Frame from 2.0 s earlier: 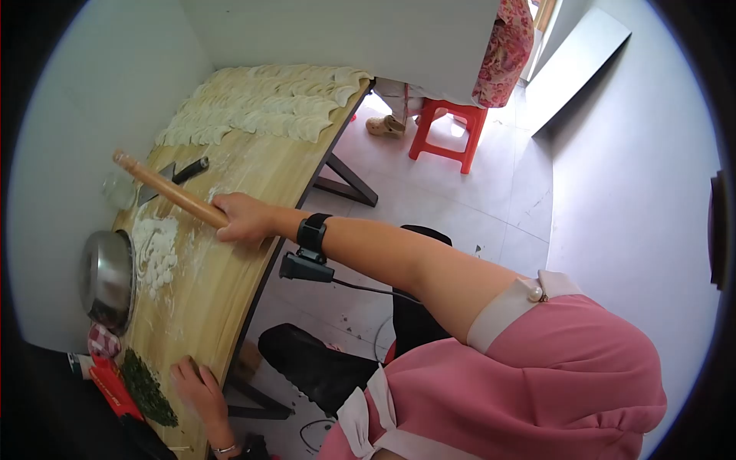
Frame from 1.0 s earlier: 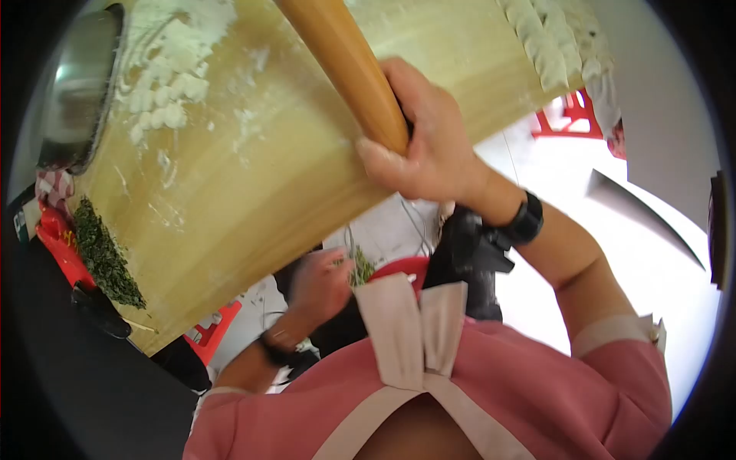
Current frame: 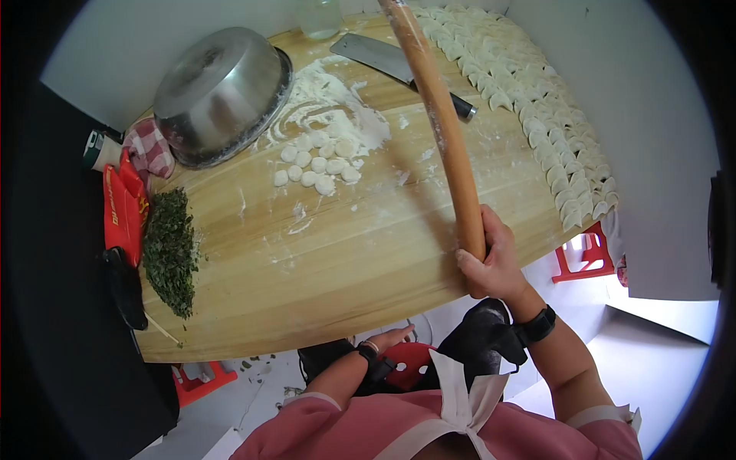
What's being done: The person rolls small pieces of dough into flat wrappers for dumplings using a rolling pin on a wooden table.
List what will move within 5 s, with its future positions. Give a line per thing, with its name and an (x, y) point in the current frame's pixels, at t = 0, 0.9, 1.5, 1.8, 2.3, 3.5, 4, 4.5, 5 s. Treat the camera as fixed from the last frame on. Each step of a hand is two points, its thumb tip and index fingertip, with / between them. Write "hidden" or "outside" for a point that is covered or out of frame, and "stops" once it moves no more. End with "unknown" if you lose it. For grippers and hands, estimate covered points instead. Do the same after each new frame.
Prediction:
wooden rolling pin: (446, 124) (451, 159) (456, 171) (457, 189) (454, 198) (452, 197) (454, 200) (473, 282) (455, 142)
small white dough piece: hidden hidden (287, 197) (305, 269) hidden hidden hidden hidden (315, 264)
left hand: (413, 325)/(411, 343) (348, 331)/(345, 305) (289, 203)/(283, 189) (296, 259)/(287, 246) (301, 214)/(273, 188) (300, 207)/(281, 182) (296, 212)/(283, 191) (288, 226)/(274, 197) (302, 239)/(290, 207)
right hand: (460, 255)/(462, 221) (463, 259)/(463, 232) (465, 258)/(463, 231) (466, 262)/(463, 234) (467, 265)/(462, 234) (465, 263)/(461, 231) (463, 263)/(462, 231) (453, 262)/(468, 241) (465, 278)/(465, 241)

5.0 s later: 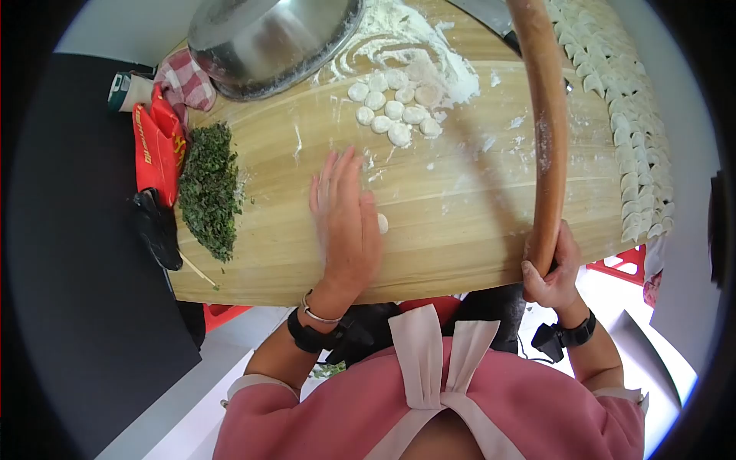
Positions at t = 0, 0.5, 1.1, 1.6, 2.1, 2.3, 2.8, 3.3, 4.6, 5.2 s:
wooden rolling pin: (551, 121) (546, 165) (533, 205) (533, 198) (498, 254) (457, 279) (451, 272) (444, 268) (430, 229) (440, 280)
small white dough piece: (381, 223) (381, 223) (382, 247) (387, 268) (391, 293) (391, 293) (385, 260) (372, 269) (368, 254) (380, 263)
left hand: (369, 197)/(358, 158) (338, 181)/(340, 160) (379, 254)/(380, 233) (410, 213)/(394, 168) (355, 265)/(340, 250) (319, 324)/(307, 309) (388, 250)/(381, 234) (392, 230)/(376, 232) (370, 224)/(357, 233) (378, 241)/(368, 234)
right hand: (527, 268)/(536, 230) (529, 264)/(540, 225) (533, 281)/(539, 247) (530, 275)/(535, 242) (541, 287)/(555, 262) (488, 291)/(494, 270) (468, 282)/(466, 267) (408, 268)/(427, 231) (392, 220)/(401, 167) (417, 295)/(431, 251)

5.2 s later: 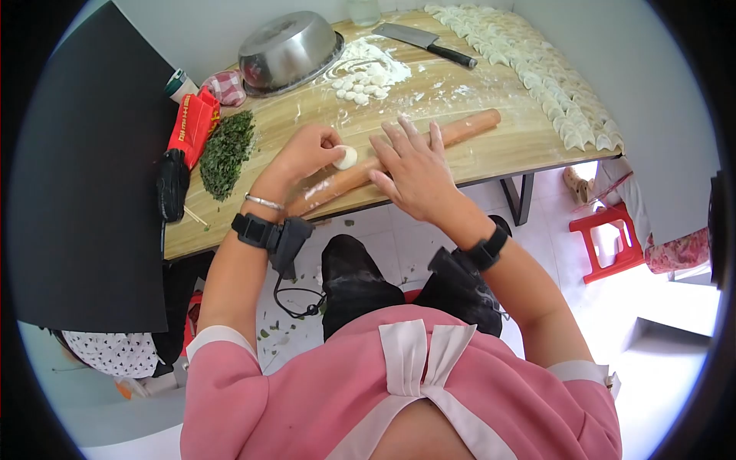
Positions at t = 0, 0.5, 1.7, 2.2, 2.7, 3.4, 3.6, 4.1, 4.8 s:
wooden rolling pin: (391, 160) (381, 137) (376, 136) (392, 166) (373, 137) (377, 147) (371, 138) (384, 158) (382, 161)
small white dough piece: (345, 158) hidden hidden (335, 159) hidden hidden hidden (325, 165) (326, 160)
left hand: (345, 152)/(339, 154) (339, 124)/(332, 147) (330, 146)/(321, 159) (332, 155)/(327, 159) (329, 147)/(325, 155) (328, 158)/(325, 158) stops
right hand: (373, 174)/(379, 134) (350, 125)/(362, 110) (333, 128)/(340, 108) (369, 191)/(378, 158) (328, 127)/(336, 100) (340, 144)/(351, 121) (333, 133)/(343, 114) (359, 174)/(367, 145) (366, 183)/(369, 152)

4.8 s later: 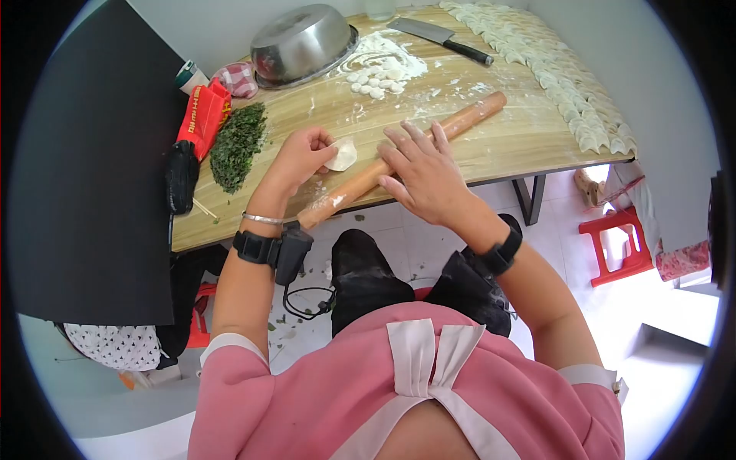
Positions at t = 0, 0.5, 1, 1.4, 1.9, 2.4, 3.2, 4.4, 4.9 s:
wooden rolling pin: (400, 158) (385, 134) (399, 155) (383, 131) (397, 151) (391, 144) (415, 146) (405, 147) (379, 129)
small white dough piece: (342, 154) (345, 141) (339, 156) (341, 139) (338, 159) (337, 155) (297, 95) stops
small white dough piece: hidden hidden hidden hidden hidden hidden (337, 90) (350, 164) (348, 167)
left hand: (339, 150)/(337, 151) (343, 144)/(341, 152) (338, 142)/(335, 151) (338, 142)/(332, 150) (336, 148)/(335, 146) (333, 157)/(329, 157) (336, 95)/(336, 81) (352, 160)/(345, 159) (340, 145)/(339, 155)
right hand: (383, 179)/(386, 147) (346, 130)/(354, 102) (376, 168)/(386, 141) (340, 122)/(352, 101) (373, 160)/(384, 137) (364, 147)/(372, 127) (393, 169)/(403, 142) (373, 145)/(376, 128) (352, 105)/(352, 97)

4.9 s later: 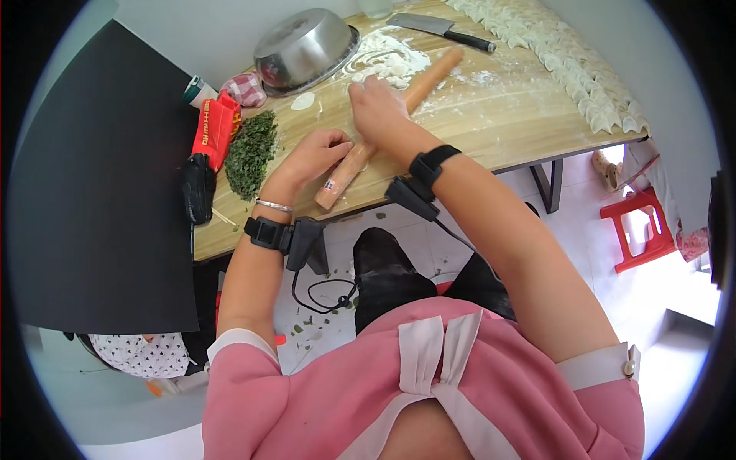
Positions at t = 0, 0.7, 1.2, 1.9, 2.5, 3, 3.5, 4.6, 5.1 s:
wooden rolling pin: (388, 127) (425, 149) (411, 133) (413, 128) (427, 144) (414, 131) (423, 141) (422, 142) (402, 126)
small white dough piece: (359, 167) (356, 171) hidden hidden (361, 159) (361, 160) (361, 160) (351, 151) (353, 155)
left hand: (350, 146)/(350, 155) (358, 155)/(353, 162) (351, 154)/(348, 160) (345, 137)/(344, 152) (358, 159)/(353, 154) (354, 146)/(352, 155) (358, 160)/(354, 159) (354, 152)/(349, 150) (348, 146)/(345, 155)
right hand: (358, 105)/(357, 97) (380, 157)/(395, 144) (364, 128)/(375, 117) (360, 138)/(375, 116) (391, 179)/(393, 140) (364, 146)/(375, 119) (394, 179)/(393, 137) (394, 173)/(403, 135) (357, 138)/(372, 116)

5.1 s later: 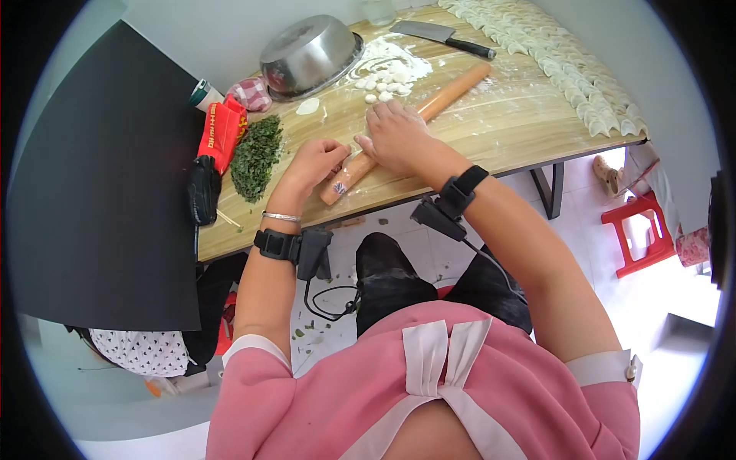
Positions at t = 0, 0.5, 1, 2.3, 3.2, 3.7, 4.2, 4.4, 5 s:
wooden rolling pin: (404, 131) (422, 147) (402, 128) (420, 143) (412, 136) (416, 137) (415, 136) (423, 141) (409, 130)
left hand: (351, 150)/(348, 159) (355, 155)/(354, 153) (354, 150)/(350, 154) (360, 155)/(356, 159) (356, 156)/(350, 160) (352, 144)/(351, 146) (358, 156)/(354, 152) (356, 148)/(354, 145) (357, 152)/(353, 151)
right hand: (360, 142)/(374, 121) (399, 179)/(408, 138) (356, 138)/(373, 121) (394, 165)/(409, 144) (385, 144)/(390, 124) (382, 146)/(393, 126) (386, 148)/(392, 122) (400, 163)/(405, 134) (370, 138)/(385, 120)

